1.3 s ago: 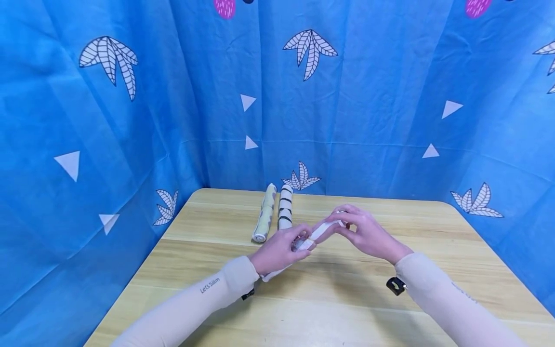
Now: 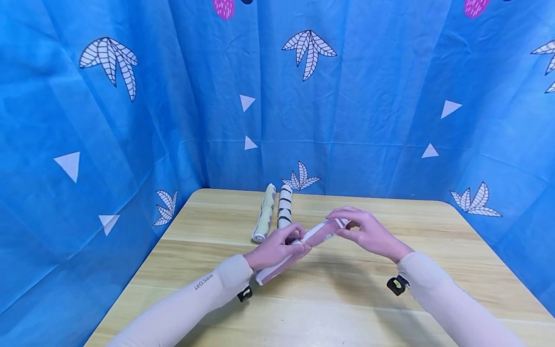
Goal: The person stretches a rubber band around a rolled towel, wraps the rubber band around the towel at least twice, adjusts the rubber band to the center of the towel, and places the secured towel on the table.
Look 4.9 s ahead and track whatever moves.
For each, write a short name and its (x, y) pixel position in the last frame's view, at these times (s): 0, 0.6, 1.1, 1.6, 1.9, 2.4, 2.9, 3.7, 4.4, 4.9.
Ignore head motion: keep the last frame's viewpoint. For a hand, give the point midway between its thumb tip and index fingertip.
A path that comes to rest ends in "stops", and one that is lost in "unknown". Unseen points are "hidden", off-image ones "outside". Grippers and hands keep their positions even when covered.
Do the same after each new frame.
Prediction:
left hand: (303, 244) (312, 251) (306, 250) (308, 247) (306, 244) (312, 246) (309, 253) (302, 248) (306, 243) (309, 249)

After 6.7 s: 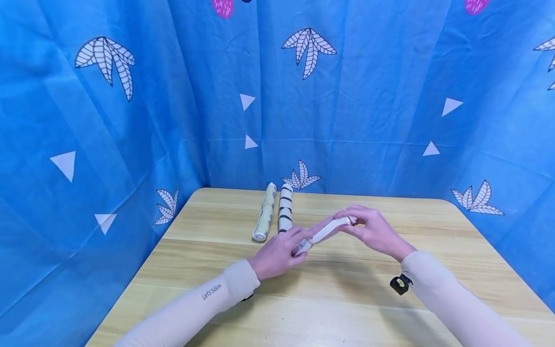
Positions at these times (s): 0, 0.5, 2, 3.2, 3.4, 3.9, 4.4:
rolled pink floral towel: (310, 240) (310, 241) (310, 226) (313, 229) (313, 231) (311, 231) (309, 227)
thin rubber band: (310, 241) (310, 245) (310, 224) hidden hidden (310, 233) (310, 225)
left hand: (307, 245) (308, 248) (307, 223) (308, 238) (307, 242) (308, 230) (307, 224)
right hand: (334, 224) (336, 225) (312, 213) (326, 201) (325, 203) (325, 199) (312, 213)

